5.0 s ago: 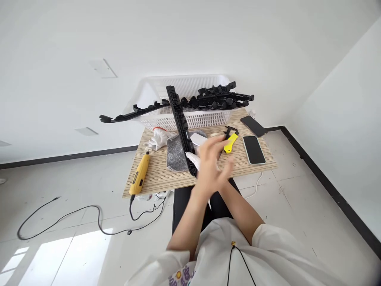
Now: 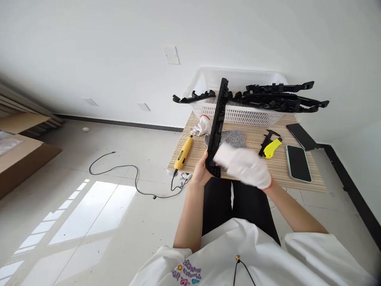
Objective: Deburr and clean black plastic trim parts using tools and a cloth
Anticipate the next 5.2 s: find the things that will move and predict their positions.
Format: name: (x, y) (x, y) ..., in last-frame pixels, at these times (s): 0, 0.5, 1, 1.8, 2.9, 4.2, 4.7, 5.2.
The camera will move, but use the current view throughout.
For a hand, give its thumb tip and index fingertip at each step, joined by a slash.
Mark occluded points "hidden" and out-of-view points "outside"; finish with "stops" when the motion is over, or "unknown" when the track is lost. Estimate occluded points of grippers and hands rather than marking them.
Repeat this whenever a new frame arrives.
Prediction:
long black plastic trim part: (218, 126) (219, 125) (220, 126) (219, 126) (218, 129) hidden (238, 131) (239, 130)
yellow rotary tool: (183, 153) (183, 153) (183, 153) (183, 153) (183, 153) (202, 129) (229, 103) (225, 118)
white sanding block: hidden hidden (234, 151) (219, 185) (252, 138) stops
left hand: (209, 149)/(215, 149) (210, 150)/(215, 150) (209, 151)/(214, 149) (209, 152)/(214, 149) (210, 154)/(216, 151) (204, 143)/(196, 130) (230, 113)/(229, 102) (225, 128)/(222, 115)

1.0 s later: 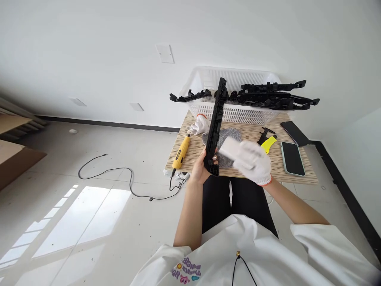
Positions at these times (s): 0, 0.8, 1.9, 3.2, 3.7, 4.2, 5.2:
long black plastic trim part: (217, 124) (216, 125) (215, 127) hidden (235, 129) (235, 128) (236, 125)
yellow rotary tool: (181, 153) (181, 153) (181, 153) (199, 126) (226, 102) (222, 116) (221, 144)
white sanding block: (231, 149) (217, 182) (248, 136) stops
left hand: (206, 149)/(211, 147) (206, 150)/(211, 147) (207, 152)/(214, 149) (202, 141)/(194, 128) (227, 111)/(226, 100) (222, 126)/(219, 113) (221, 156)/(216, 146)
right hand: (231, 162)/(229, 156) (218, 174)/(218, 173) (270, 146)/(269, 143) unknown

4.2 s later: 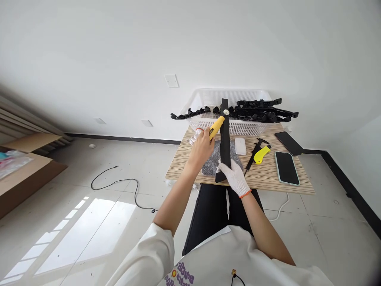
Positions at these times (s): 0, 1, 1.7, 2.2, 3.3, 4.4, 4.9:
long black plastic trim part: (226, 139) (226, 136) (226, 136) (236, 135) stops
yellow rotary tool: (214, 130) (214, 155) (214, 168) (207, 178) (212, 183) (216, 156) (216, 145)
left hand: (215, 138)/(212, 127) (214, 165)/(210, 156) (205, 182)/(207, 177) (198, 192)/(200, 190) (207, 192)/(205, 193) (211, 167)/(211, 164) (212, 157)/(211, 153)

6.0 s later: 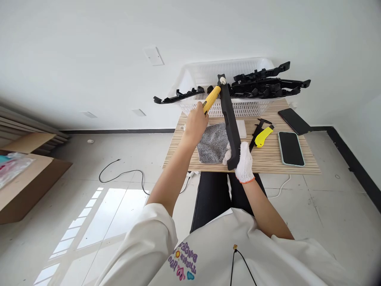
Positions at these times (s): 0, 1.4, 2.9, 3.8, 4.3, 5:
yellow rotary tool: (210, 100) (215, 161) (214, 128) (210, 98) (213, 131) (214, 159)
left hand: (205, 115)/(205, 110) (203, 172)/(204, 167) (207, 140)/(205, 135) (203, 112)/(201, 106) (203, 143)/(201, 135) (199, 168)/(199, 164)

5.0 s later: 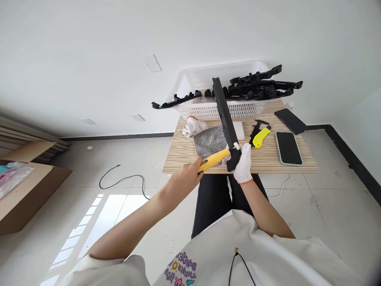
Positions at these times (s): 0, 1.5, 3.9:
yellow rotary tool: (212, 161) (183, 144) (179, 148)
grey cloth: (210, 143) (210, 143) (237, 151)
left hand: (199, 170)/(198, 166) (189, 150)/(184, 141) (237, 164)/(243, 150)
right hand: (248, 140)/(232, 146) (248, 140)/(229, 145) (239, 148)/(235, 144)

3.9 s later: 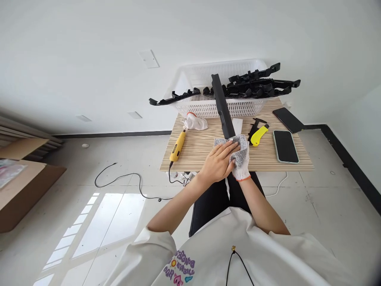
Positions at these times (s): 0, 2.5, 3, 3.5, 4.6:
long black plastic trim part: (224, 116) (220, 117) (219, 118) stops
grey cloth: (235, 149) (211, 82) (213, 68) (235, 134) (201, 152)
left hand: (234, 161)/(241, 148) (211, 69)/(213, 74) (211, 74)/(213, 67) (236, 139)/(242, 129) (176, 128)/(174, 134)
right hand: (237, 146)/(233, 141) (228, 141)/(224, 147) (227, 141)/(224, 148) unknown

